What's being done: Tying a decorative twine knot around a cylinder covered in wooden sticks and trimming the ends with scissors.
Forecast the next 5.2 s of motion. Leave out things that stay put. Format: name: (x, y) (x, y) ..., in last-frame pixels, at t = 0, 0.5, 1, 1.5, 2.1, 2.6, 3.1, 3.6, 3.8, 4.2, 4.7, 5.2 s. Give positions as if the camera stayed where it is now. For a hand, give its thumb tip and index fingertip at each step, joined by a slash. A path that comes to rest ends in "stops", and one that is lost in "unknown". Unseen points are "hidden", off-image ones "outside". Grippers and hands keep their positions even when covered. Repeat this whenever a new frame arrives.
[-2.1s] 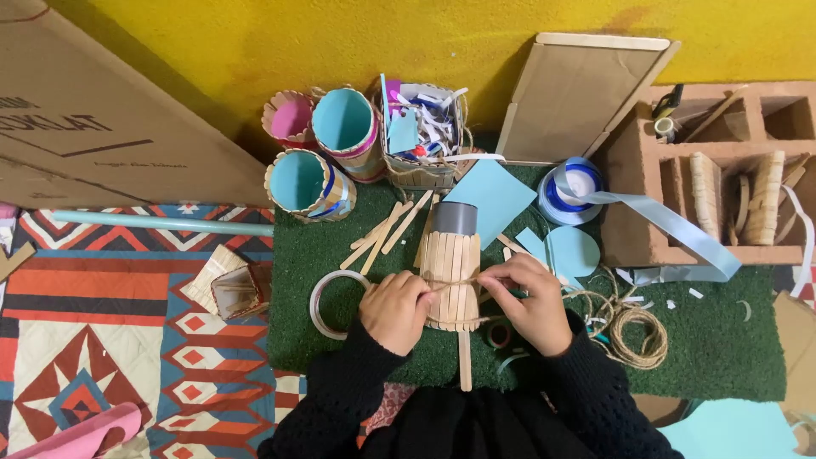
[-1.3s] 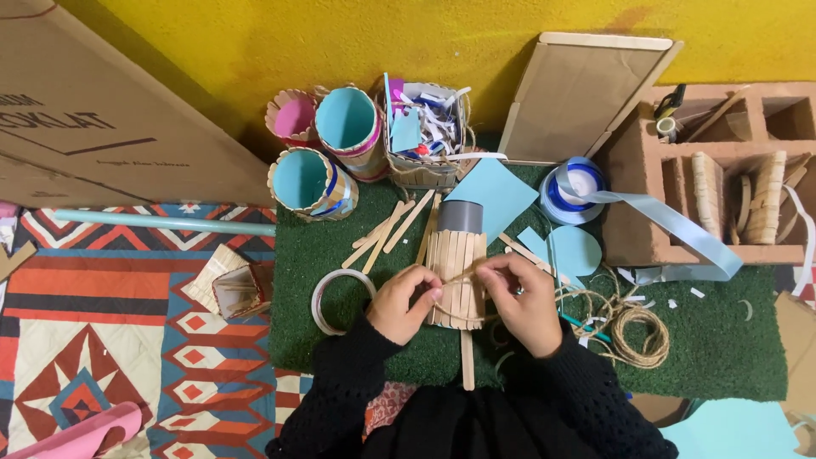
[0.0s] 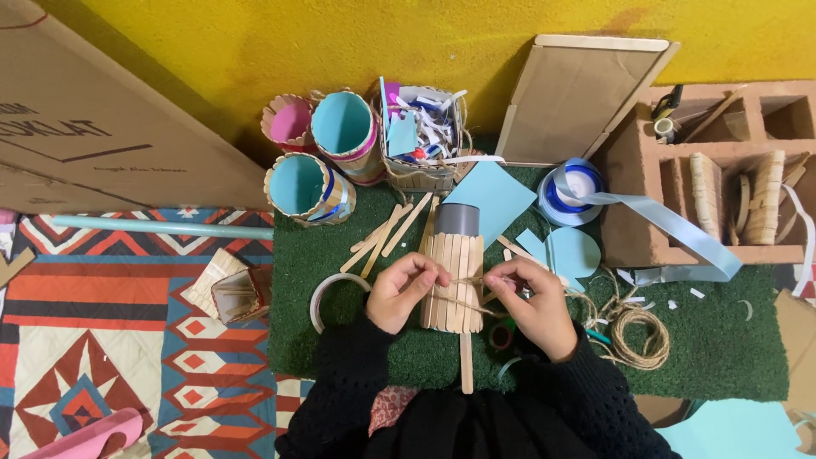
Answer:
left hand: (433, 272)/(439, 278) (446, 271)/(450, 266) (448, 273)/(452, 263) (461, 290)/(461, 273) (451, 280)/(451, 275) (456, 283)/(456, 284) (458, 284)/(461, 288) (449, 283)/(448, 286) (444, 285)/(444, 288) (441, 288)/(441, 289) (436, 287)/(433, 291) (439, 306)/(449, 304)
right hand: (489, 275)/(486, 278) (473, 274)/(476, 287) (463, 283)/(454, 280) (458, 282)/(463, 265) (460, 285)/(454, 283) (460, 278)/(465, 280) (463, 280)/(468, 272) (463, 273)/(482, 265) (471, 269)/(493, 269) (481, 268)/(492, 263) (480, 269)/(500, 277) (494, 259)/(487, 246)

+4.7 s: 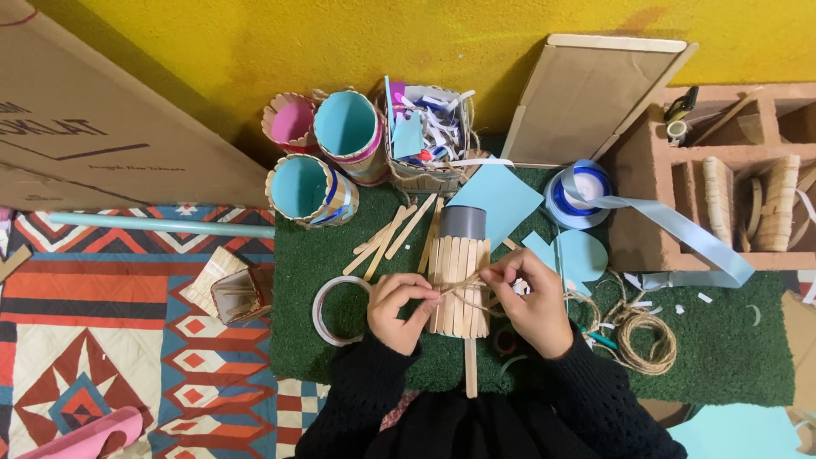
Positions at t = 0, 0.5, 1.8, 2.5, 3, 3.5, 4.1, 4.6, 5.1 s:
left hand: (439, 293)/(437, 297) (443, 312)/(453, 310) (464, 287)/(458, 280) (468, 286)/(460, 283) (464, 289)/(457, 286) (448, 292)/(454, 280) (461, 296)/(457, 284) (461, 293)/(458, 287) (454, 285)/(451, 271)
right hand: (485, 274)/(505, 283) (499, 265)/(492, 251) (472, 280)/(478, 281) (483, 282)/(495, 305) (487, 293)/(494, 316) (484, 293)/(496, 292) (463, 319)/(476, 299) (483, 294)/(489, 293) (463, 289)/(467, 284)

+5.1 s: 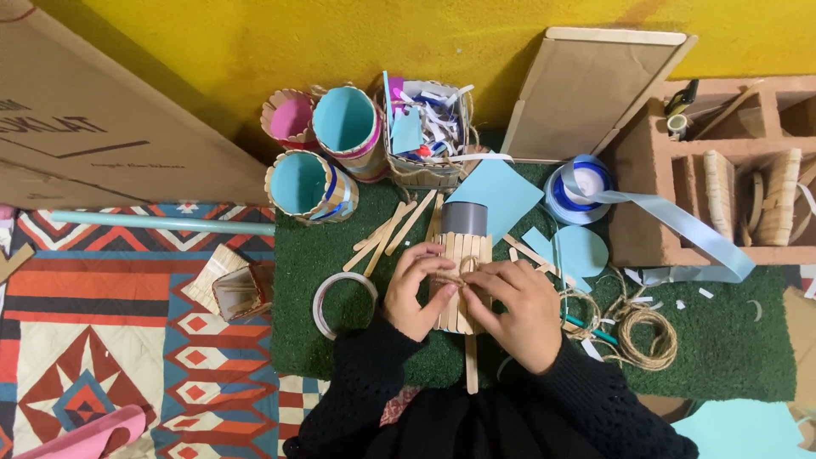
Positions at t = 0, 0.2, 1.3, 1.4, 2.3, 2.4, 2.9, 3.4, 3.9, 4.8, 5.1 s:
length of jute twine: (462, 279) (458, 282) (461, 284) (461, 284) (467, 291) (466, 293) (468, 286) (464, 289) (463, 287) (477, 280) (473, 291)
left hand: (455, 282)/(452, 267) (448, 286)/(457, 246) (441, 286)/(439, 280) (442, 286)/(441, 281) (458, 287)/(454, 280) (459, 287)/(460, 273) (462, 285)/(457, 281) (456, 289)/(451, 285) (449, 293)/(453, 281) (466, 286)/(469, 285) (460, 288)/(466, 278)
right hand: (464, 286)/(468, 280) (464, 285)/(462, 281) (494, 280)/(488, 280) (497, 278)/(492, 281) (482, 312)/(485, 302) (473, 317)/(474, 310) (479, 314)/(481, 289) (468, 320)/(470, 313) (478, 300)/(479, 299) (496, 284)/(496, 268) (516, 324)/(517, 318)

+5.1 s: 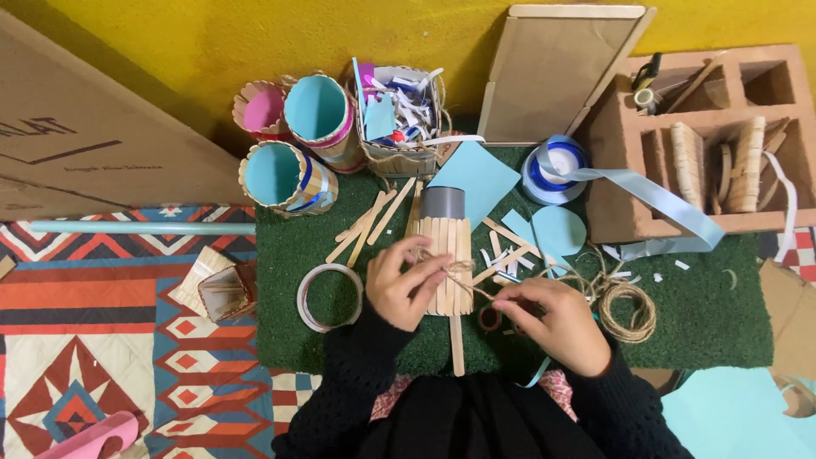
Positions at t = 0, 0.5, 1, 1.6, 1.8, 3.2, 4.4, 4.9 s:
length of jute twine: (454, 273) (439, 278) (439, 278) (439, 278) (439, 278) (471, 277) (476, 272) (477, 273)
green-handled scissors: (495, 312) (495, 312) (493, 360) (523, 378) (510, 366) (487, 331) (488, 323) (488, 322)
left hand: (440, 269)/(445, 259) (430, 377)/(437, 376) (483, 414)/(492, 332) (535, 412)/(532, 346) (526, 362)/(532, 346) (471, 281)/(466, 285) (474, 285)/(473, 293) (474, 284)/(473, 290)
right hand: (496, 302)/(497, 297) (497, 361)/(497, 341) (491, 422)/(498, 408) (505, 391)/(510, 350) (494, 402)/(504, 355) (470, 350)/(464, 348) (474, 355)/(476, 346) (472, 352)/(479, 348)

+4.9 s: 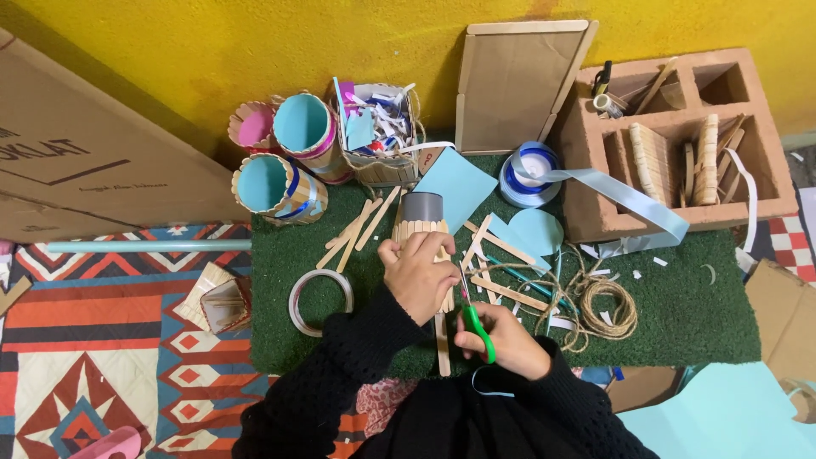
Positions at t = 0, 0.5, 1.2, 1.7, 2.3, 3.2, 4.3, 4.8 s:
gray cylinder covered in wooden sticks: (422, 249) (422, 249) (422, 249) (422, 249) (422, 249) (422, 249) (417, 253) (399, 236)
length of jute twine: (456, 266) (456, 266) (458, 264) (458, 267) (458, 266) (434, 269) (416, 268) (402, 287)
green-handled scissors: (469, 314) (471, 313) (476, 309) (476, 311) (469, 311) (487, 307) (507, 258) (507, 258)
left hand: (454, 277)/(454, 282) (454, 278)/(453, 283) (457, 278)/(453, 281) (457, 277)/(452, 277) (455, 276)/(453, 282) (458, 278)/(455, 264) (419, 290)/(387, 249) (419, 294)/(352, 235)
right hand: (452, 341)/(461, 339) (454, 343)/(462, 334) (456, 339)/(463, 323) (456, 345)/(460, 325) (450, 341)/(451, 322) (462, 335)/(471, 320) (435, 303)/(445, 258) (420, 288)/(431, 234)

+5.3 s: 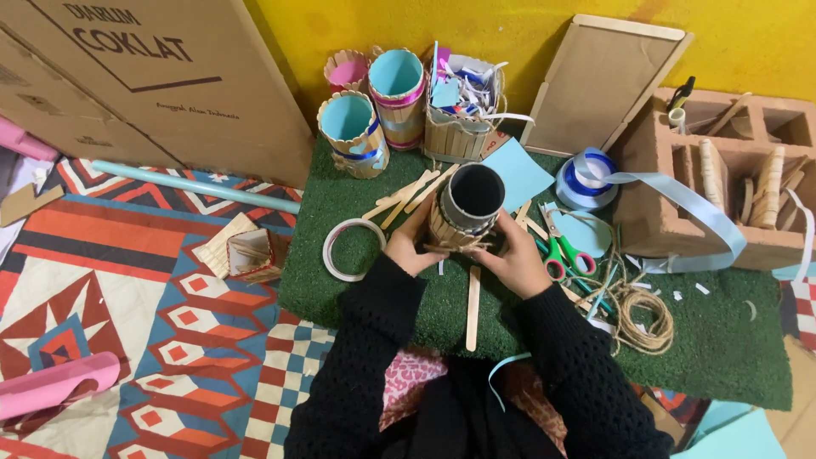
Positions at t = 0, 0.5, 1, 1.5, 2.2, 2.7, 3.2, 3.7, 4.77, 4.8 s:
gray cylinder covered in wooden sticks: (467, 209) (461, 218) (458, 210) (466, 226) stops
length of jute twine: (463, 244) (459, 254) (453, 252) (462, 264) stops
green-handled scissors: (560, 246) (560, 246) (560, 246) (560, 246) (560, 246) (560, 246) (569, 234) (576, 217) stops
wooden craft stick: (473, 309) (473, 309) (473, 309) (473, 309) (473, 309) (473, 309) (533, 250) (531, 233) stops
small bunch of wooden craft sticks: (533, 237) (533, 237) (533, 237) (533, 237) (533, 237) (533, 237) (552, 239) (567, 238) stops
left hand: (454, 258)/(436, 193) (471, 275)/(430, 184) (472, 270)/(433, 182) (458, 290)/(418, 194) (513, 305)/(514, 280) (411, 268)/(406, 254) (424, 269)/(426, 257) (438, 256)/(420, 238) (451, 266)/(448, 262) (449, 264)/(448, 264)
right hand: (466, 249)/(483, 190) (461, 261)/(474, 193) (470, 250)/(482, 198) (504, 235)/(502, 218) (590, 244)/(580, 238) (583, 247)/(578, 239) (538, 286)/(545, 285) (507, 272)/(505, 258) (480, 265)/(482, 261) (481, 263)/(481, 261)

